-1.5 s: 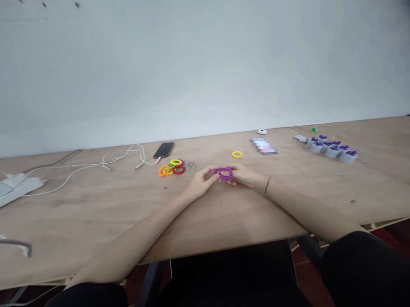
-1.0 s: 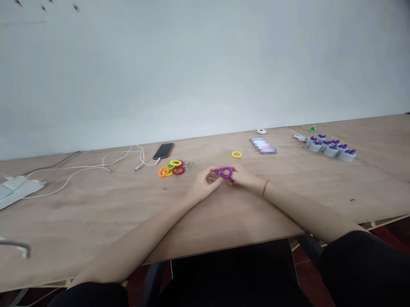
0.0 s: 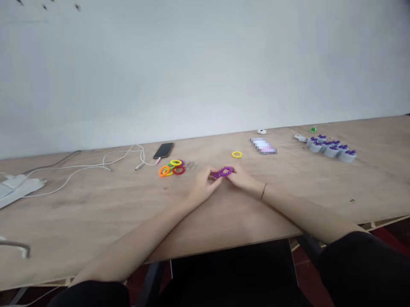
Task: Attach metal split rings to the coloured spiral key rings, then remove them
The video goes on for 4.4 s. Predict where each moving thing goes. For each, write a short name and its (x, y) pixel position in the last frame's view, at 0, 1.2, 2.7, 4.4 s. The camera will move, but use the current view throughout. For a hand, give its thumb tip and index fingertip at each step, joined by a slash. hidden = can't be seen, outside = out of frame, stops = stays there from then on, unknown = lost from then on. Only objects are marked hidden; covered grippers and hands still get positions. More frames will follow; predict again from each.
purple spiral key ring: (224, 172) (222, 172) (217, 181) (219, 179)
left hand: (222, 178)/(221, 174) (222, 178)/(221, 176) (213, 178)/(223, 170) unknown
right hand: (224, 173)/(224, 177) (223, 173)/(224, 179) (222, 173)/(216, 173) (220, 168)/(219, 171)

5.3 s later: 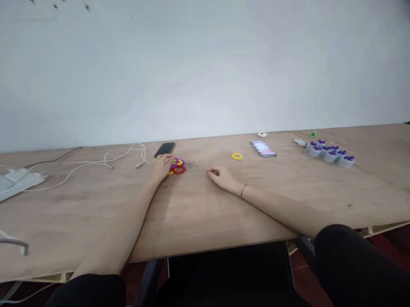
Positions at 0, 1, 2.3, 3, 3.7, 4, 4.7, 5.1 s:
yellow spiral key ring: (238, 156) (238, 156) (219, 176) (218, 180) (226, 179) (225, 177) (218, 183) (220, 185)
left hand: (173, 158)/(174, 159) (191, 166)/(195, 160) (222, 177)/(221, 170) (218, 173)/(219, 173) (222, 176)/(223, 170) (221, 175)/(223, 169) (215, 177)/(218, 174) (216, 180)/(214, 187)
right hand: (209, 173)/(206, 175) (214, 162)/(211, 162) (224, 178)/(219, 177) (222, 178)/(218, 180) (223, 180)/(220, 180) (222, 178)/(221, 178) (222, 181)/(221, 182) (222, 182)/(223, 185)

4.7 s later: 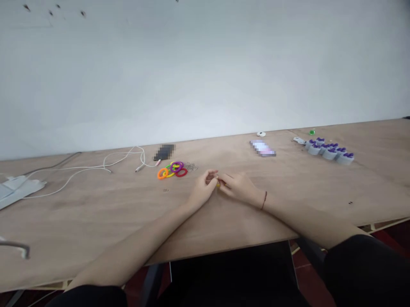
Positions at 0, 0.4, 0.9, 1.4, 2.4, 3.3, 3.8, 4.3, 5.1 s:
yellow spiral key ring: (218, 184) (220, 187) (230, 187) (228, 187) (226, 176) (225, 182) (228, 185) (225, 185) (228, 188)
left hand: (215, 179)/(218, 175) (216, 181)/(214, 188) (220, 188)/(216, 193) (221, 188)/(218, 194) (217, 180)/(216, 186) (219, 179)/(221, 181) (222, 181)/(224, 178) (218, 181)/(220, 179) (223, 183)/(224, 180)
right hand: (222, 183)/(221, 184) (222, 183)/(223, 186) (223, 170)/(225, 185) (220, 179)/(220, 181) (221, 178)/(217, 177) (222, 176)/(218, 175) (226, 179)/(223, 183) (226, 176)/(230, 183) (226, 180)/(222, 182)

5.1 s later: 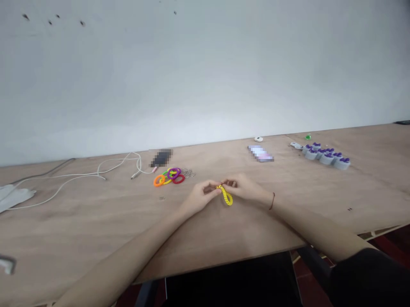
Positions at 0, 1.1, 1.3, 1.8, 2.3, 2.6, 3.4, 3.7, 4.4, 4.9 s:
yellow spiral key ring: (226, 195) (225, 189) (224, 186) (213, 187) (191, 173) (161, 170) (168, 173) stops
metal split ring: hidden hidden hidden (221, 181) (222, 180) (215, 179) (191, 169) hidden hidden hidden
left hand: (221, 191)/(222, 187) (219, 190)/(220, 185) (219, 189)/(220, 186) (217, 183)/(223, 183) (195, 170)/(195, 172) (163, 165)/(165, 168) (176, 175)/(173, 167) (176, 178)/(174, 167) (216, 190)/(215, 178) (219, 193)/(216, 181)
right hand: (224, 187)/(221, 189) (223, 187)/(223, 190) (223, 186)/(224, 190) (223, 184)/(225, 189) (222, 180)/(223, 184) (216, 179)/(214, 181) (192, 169)/(191, 170) (191, 169)/(190, 170) (223, 189)/(216, 182) (218, 192)/(218, 197)

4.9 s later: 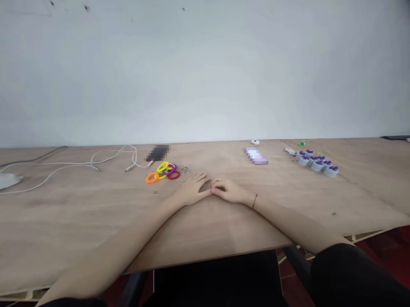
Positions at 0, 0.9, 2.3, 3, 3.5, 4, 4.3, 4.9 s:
metal split ring: hidden hidden hidden (202, 175) (212, 182) (209, 183) (210, 183) (211, 180)
left hand: (213, 192)/(211, 181) (212, 192)/(213, 182) (209, 192)/(205, 189) (204, 184)/(205, 185) (209, 185)/(214, 182) (209, 183)/(210, 184) (209, 183)/(210, 184) (212, 181)/(211, 180)
right hand: (212, 191)/(212, 196) (210, 193)/(214, 199) (197, 177)/(191, 175) (205, 175)/(203, 175) (217, 187)/(214, 187) (214, 189)/(210, 189) (214, 188)/(210, 188) (213, 184)/(211, 183)

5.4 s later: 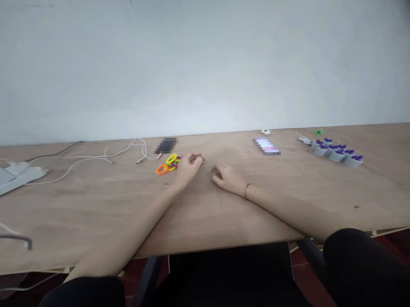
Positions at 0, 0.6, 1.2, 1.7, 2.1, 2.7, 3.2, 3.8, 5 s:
red spiral key ring: (186, 170) (191, 175) (225, 178) (222, 174) (221, 177) stops
metal split ring: (204, 160) (187, 156) (212, 168) (214, 169) (215, 172) stops
left hand: (200, 160)/(201, 157) (186, 158)/(187, 154) (210, 178)/(213, 167) (212, 180)/(215, 168) (213, 183)/(217, 170) (214, 181)/(218, 176) (213, 174)/(212, 176) (214, 175)/(217, 175) (215, 173)/(219, 172)
right hand: (213, 175)/(211, 171) (193, 185)/(192, 182) (219, 183)/(222, 177) (221, 177)/(218, 175) (220, 179)/(215, 177) (221, 181)/(219, 180) (220, 183)/(217, 177) (222, 175)/(218, 171) (223, 174)/(219, 174)

